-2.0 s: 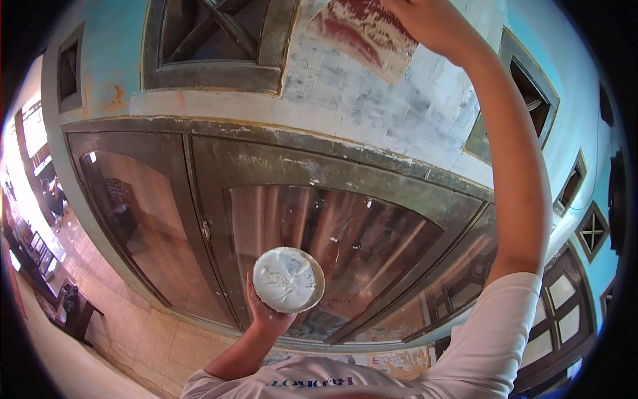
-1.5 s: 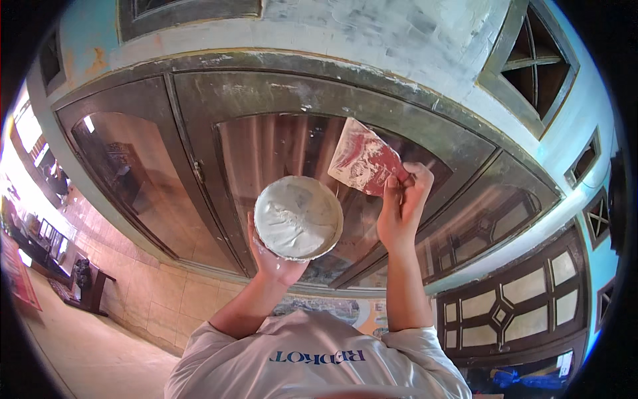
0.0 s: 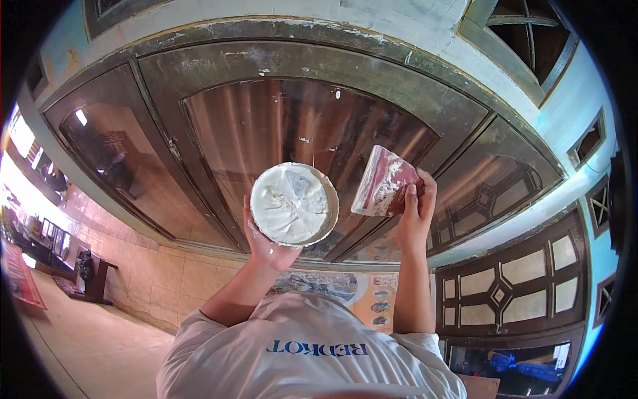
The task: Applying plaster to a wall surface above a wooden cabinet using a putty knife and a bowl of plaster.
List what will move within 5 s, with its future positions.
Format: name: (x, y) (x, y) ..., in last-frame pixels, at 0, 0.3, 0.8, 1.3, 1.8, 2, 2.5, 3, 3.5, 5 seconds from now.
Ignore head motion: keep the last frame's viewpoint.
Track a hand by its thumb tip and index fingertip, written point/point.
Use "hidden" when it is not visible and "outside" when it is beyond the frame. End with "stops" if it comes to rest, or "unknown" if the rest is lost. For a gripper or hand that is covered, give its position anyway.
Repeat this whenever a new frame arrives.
round bowl of white plaster: (294, 204) (302, 217) (296, 220) (298, 211) (287, 192) (284, 181) (266, 165) (243, 167) (245, 165) (252, 177)
red putty knife: (387, 184) (341, 199) (328, 205) (341, 197) (330, 146) (321, 112) hidden hidden hidden hidden
left hand: (246, 195)/(282, 175) (256, 204)/(297, 185) (251, 209)/(290, 190) (253, 201)/(290, 180) (236, 184)/(272, 160) (231, 171)/(270, 146) (215, 163)/(248, 139) (200, 167)/(231, 144) (204, 162)/(235, 142) (211, 172)/(242, 153)
right hand: (410, 186)/(414, 172) (368, 180)/(363, 174) (362, 210)/(338, 195) (366, 206)/(346, 190) (351, 154)/(350, 144) (350, 118)/(345, 108) unknown

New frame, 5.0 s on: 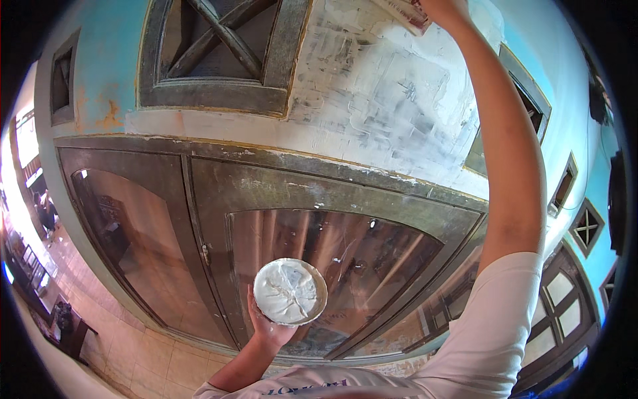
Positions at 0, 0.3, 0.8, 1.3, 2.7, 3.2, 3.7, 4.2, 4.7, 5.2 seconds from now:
round bowl of white plaster: (290, 291) (292, 295) (290, 296) (290, 299) (286, 304) (292, 307) hidden hidden hidden (301, 311)
red putty knife: (406, 13) (404, 15) (403, 18) (407, 20) (378, 20) (392, 20) (382, 27) (389, 32) (396, 44) (382, 52)
left hand: (250, 284)/(281, 269) (251, 287)/(282, 272) (249, 288)/(281, 274) (249, 291)/(281, 276) (246, 296)/(279, 282) (251, 297)/(283, 284) unknown
right hand: outside outside outside outside outside outside outside outside outside/(413, 1) (395, 6)/(405, 8)

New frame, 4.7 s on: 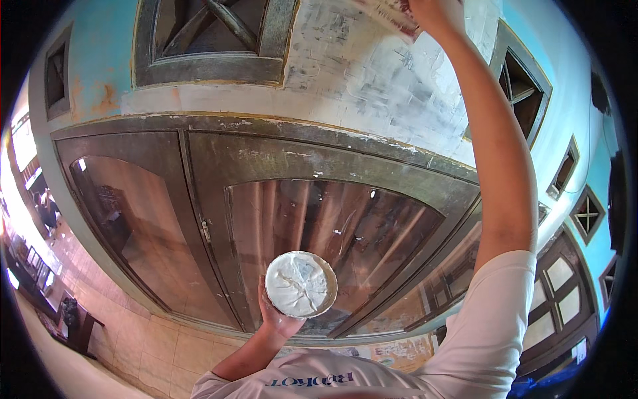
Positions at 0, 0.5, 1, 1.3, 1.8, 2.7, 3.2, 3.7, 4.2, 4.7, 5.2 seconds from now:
round bowl of white plaster: hidden (302, 286) (304, 289) (311, 289) (315, 292) (304, 295) (305, 294) (322, 292) (343, 298) (354, 304) (362, 292)
red putty knife: (393, 16) (379, 24) (418, 30) (407, 41) (419, 56) (416, 102) (409, 97) (369, 257) (357, 275) (364, 284) (392, 268)
right hand: outside outside outside (428, 7)/(439, 11) (442, 61)/(443, 56) (434, 115)/(436, 102) (427, 110)/(429, 108) (392, 252)/(390, 248) (365, 279)/(367, 266) (373, 290)/(373, 275) (402, 272)/(403, 267)

